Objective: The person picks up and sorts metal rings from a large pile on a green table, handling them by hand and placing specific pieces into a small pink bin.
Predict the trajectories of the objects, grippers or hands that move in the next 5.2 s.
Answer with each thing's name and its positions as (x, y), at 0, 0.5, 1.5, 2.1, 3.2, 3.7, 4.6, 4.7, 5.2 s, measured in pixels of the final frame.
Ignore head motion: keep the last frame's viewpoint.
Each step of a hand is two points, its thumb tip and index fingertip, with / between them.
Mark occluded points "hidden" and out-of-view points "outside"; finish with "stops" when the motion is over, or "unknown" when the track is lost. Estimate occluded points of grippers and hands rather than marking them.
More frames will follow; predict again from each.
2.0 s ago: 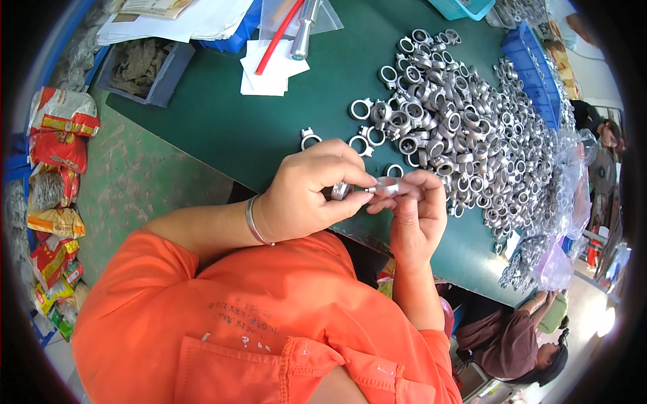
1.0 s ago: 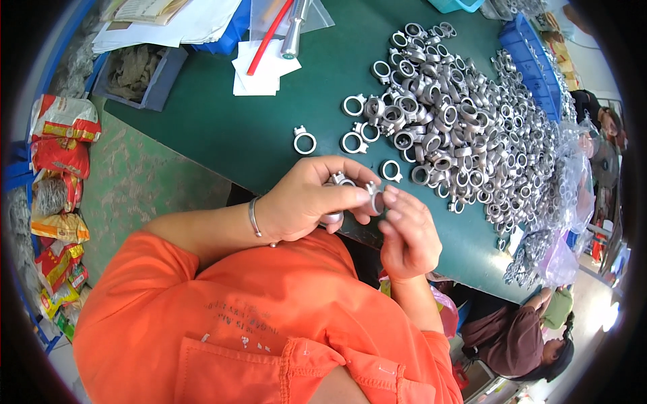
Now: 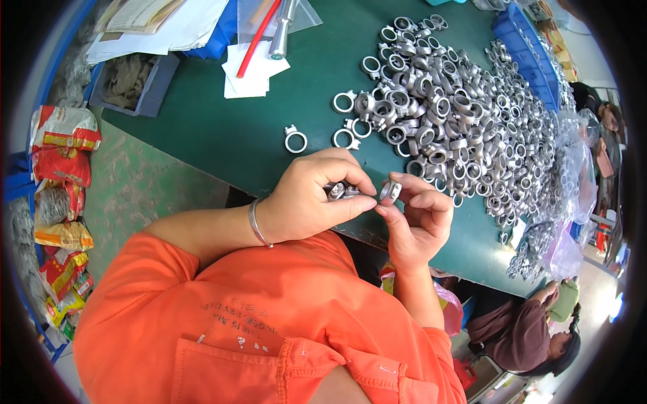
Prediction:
handful of metal rings: (342, 191) (320, 198) (331, 185) (456, 262) hidden hidden hidden hidden hidden
silver metal ring: (390, 192) (354, 191) hidden hidden hidden hidden hidden hidden hidden
silver metal ring: (344, 139) (344, 139) (379, 194) hidden hidden hidden hidden hidden hidden
silver metal ring: (295, 141) (295, 141) (295, 141) (295, 141) (386, 182) (418, 216) (426, 197) (431, 202) (441, 196)
silver metal ring: hidden hidden hidden hidden (442, 183) (442, 183) (447, 209) (444, 214) (450, 224)
left hand: (363, 204)/(368, 190) (334, 152)/(360, 171) (348, 190)/(352, 172) (418, 198)/(435, 192) (365, 187)/(368, 180) (396, 209)/(403, 204) (432, 210)/(432, 203) (432, 217)/(437, 207) (439, 216)/(448, 208)
right hand: (382, 207)/(413, 200) (373, 197)/(382, 187) (373, 203)/(380, 175) (472, 254)/(482, 240) (421, 225)/(426, 205) (408, 214)/(416, 204) (439, 218)/(446, 213) (439, 221)/(447, 216) (445, 235)/(451, 231)

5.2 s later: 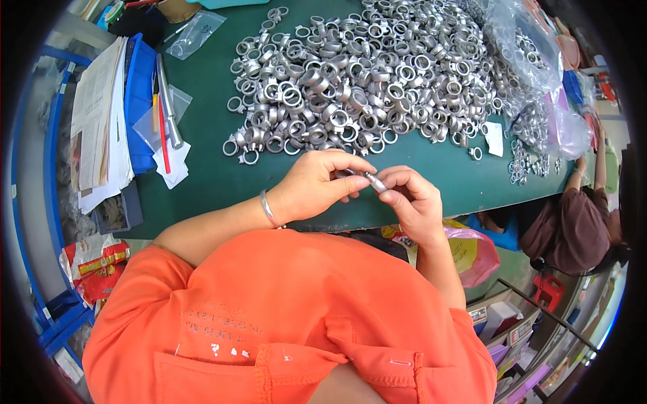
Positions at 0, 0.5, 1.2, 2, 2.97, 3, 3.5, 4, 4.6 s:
silver metal ring: (341, 167) (339, 159) (363, 157) hidden hidden hidden hidden hidden hidden
silver metal ring: (375, 183) (553, 68) hidden hidden hidden hidden hidden hidden hidden
silver metal ring: hidden hidden hidden (371, 147) (364, 177) (365, 176) (346, 184) hidden hidden
handful of metal rings: hidden hidden hidden hidden (331, 170) (331, 168) (327, 184) (324, 172) (317, 168)
left hand: (360, 182)/(371, 167) (342, 160)/(341, 152) (336, 158)/(344, 137) (342, 177)/(336, 183) (353, 175)/(355, 166) (353, 175)/(354, 165) (337, 162)/(356, 167) (352, 178)/(353, 176) (343, 162)/(354, 156)
right hand: (380, 194)/(384, 188) (544, 56)/(552, 57) (374, 160)/(370, 152) (375, 149)/(376, 142) (358, 191)/(369, 168) (357, 191)/(370, 167) (354, 200)/(354, 182) (361, 178)/(363, 172) (368, 179)/(372, 171)

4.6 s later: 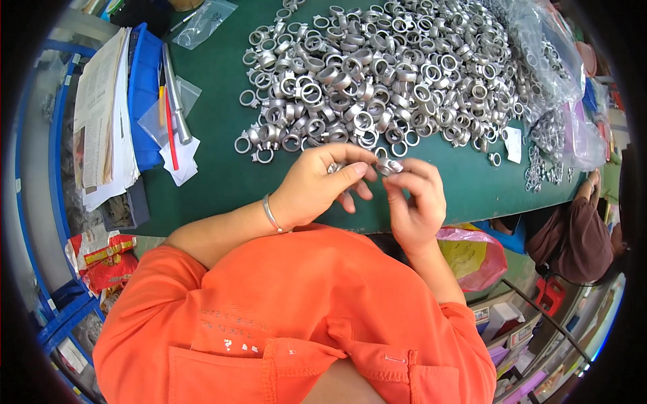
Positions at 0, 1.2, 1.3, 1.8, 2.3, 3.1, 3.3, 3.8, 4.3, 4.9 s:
handful of metal rings: (336, 169) (351, 199) (357, 205) (351, 191) (353, 186) (357, 208) (352, 204) (352, 203) (350, 203) (350, 193)
silver metal ring: hidden hidden hidden (382, 163) (382, 163) (403, 175) (406, 186) (418, 192) hidden hidden
silver metal ring: hidden hidden hidden hidden hidden (382, 163) (382, 163) (382, 163) (383, 161) (386, 189)
left hand: (364, 165)/(375, 158) (361, 164)/(376, 184) (366, 176)/(375, 188) (374, 183)/(373, 187) (375, 195)/(380, 188) (372, 198)/(371, 200) (373, 196)/(368, 200) (374, 198)/(368, 199) (369, 197)/(363, 199) (369, 202)/(375, 196)
right hand: (388, 183)/(394, 176) (377, 204)/(373, 200) (403, 177)/(400, 169) (401, 173)/(400, 173) (397, 190)/(401, 175) (399, 185)/(409, 179) (404, 196)/(410, 190) (418, 188)/(404, 188) (380, 171)/(387, 167) (377, 209)/(391, 198)

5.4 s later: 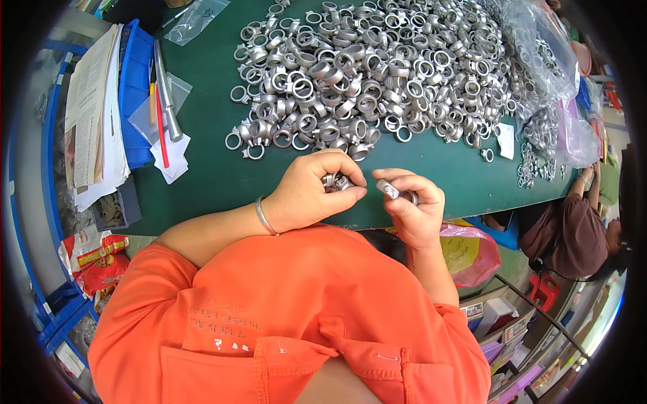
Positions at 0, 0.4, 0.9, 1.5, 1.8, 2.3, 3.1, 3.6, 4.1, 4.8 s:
handful of metal rings: (337, 183) (342, 184) (346, 188) (328, 178) (319, 172) (323, 172) (315, 169) (315, 165) (323, 182) (320, 171)
silver metal ring: (387, 189) (381, 188) (380, 192) (577, 84) hidden hidden hidden hidden hidden hidden
silver metal ring: hidden hidden hidden hidden hidden (373, 150) (395, 171) hidden hidden hidden
silver metal ring: hidden hidden hidden hidden hidden hidden hidden (349, 159) (358, 166) (371, 180)
left hand: (358, 194)/(357, 185) (365, 198)/(368, 184) (362, 201)/(366, 190) (352, 185)/(348, 181) (344, 181)/(342, 177) (349, 178)/(348, 172) (339, 176)/(336, 165) (341, 173)/(341, 162) (342, 184)/(348, 178) (343, 178)/(343, 169)
right hand: (387, 201)/(393, 187) (387, 192)/(384, 180) (384, 192)/(381, 180) (577, 80)/(577, 76) (354, 163)/(369, 162) (370, 162)/(375, 161) (400, 183)/(407, 156) (353, 172)/(353, 162) (360, 175)/(353, 158) (371, 137)/(381, 133)

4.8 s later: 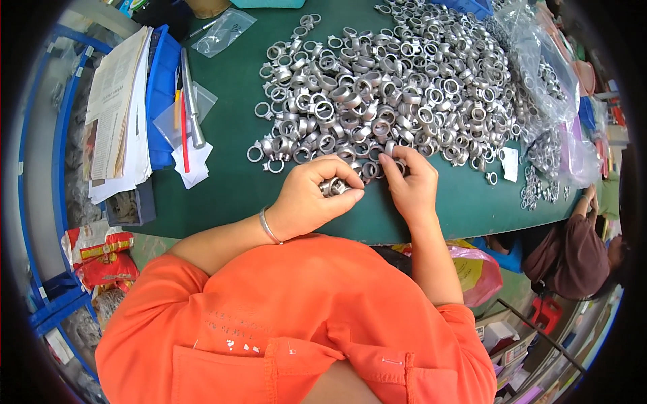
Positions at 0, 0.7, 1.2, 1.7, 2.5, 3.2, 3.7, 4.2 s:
handful of metal rings: (335, 187) (338, 195) (372, 216) (480, 262) hidden hidden hidden hidden
silver metal ring: (382, 198) (392, 211) hidden hidden hidden hidden hidden hidden
silver metal ring: (398, 167) (375, 187) hidden hidden hidden hidden hidden hidden
silver metal ring: hidden hidden hidden hidden (378, 169) (383, 184) (385, 184) (335, 183)
left hand: (356, 195)/(357, 186) (361, 201)/(363, 193) (373, 188)/(374, 183) (350, 167)/(349, 164) (355, 167)/(357, 161) (371, 195)/(374, 192) (360, 177)/(376, 173) (361, 187)/(359, 188)
right hand: (383, 158)/(393, 155) (398, 165)/(375, 178) (390, 167)/(364, 160) (497, 263)/(493, 252) (383, 189)/(390, 176) (389, 196)/(393, 195) (383, 198)/(389, 189) (374, 189)/(379, 182)

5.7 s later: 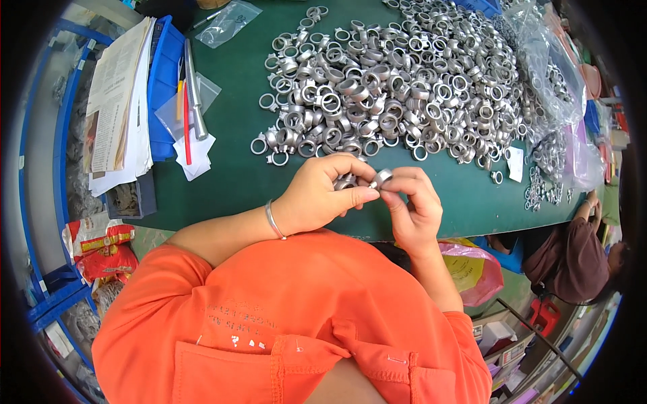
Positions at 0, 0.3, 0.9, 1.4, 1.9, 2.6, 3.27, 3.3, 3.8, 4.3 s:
handful of metal rings: (345, 183) (342, 188) (340, 203) (341, 181) (339, 188) (337, 201) (329, 176) (329, 177) (324, 185) (324, 185)
silver metal ring: hidden hidden (372, 147) (377, 180) (380, 186) hidden hidden hidden hidden hidden
left hand: (374, 195)/(374, 184) (370, 196)/(377, 178) (357, 184)/(358, 190) (366, 192)/(368, 185) (365, 198)/(368, 192) (342, 174)/(356, 182) (356, 179)/(359, 178) (358, 183)/(359, 179) (327, 167)/(334, 166) (330, 164)/(335, 172)
right hand: (383, 191)/(388, 187) (391, 194)/(391, 173) (387, 165)/(387, 156) (377, 190)/(380, 182) (391, 179)/(378, 168) (367, 178)/(367, 169) (374, 174)/(380, 166) (376, 173)/(382, 164) (418, 163)/(422, 150) (379, 166)/(381, 164)

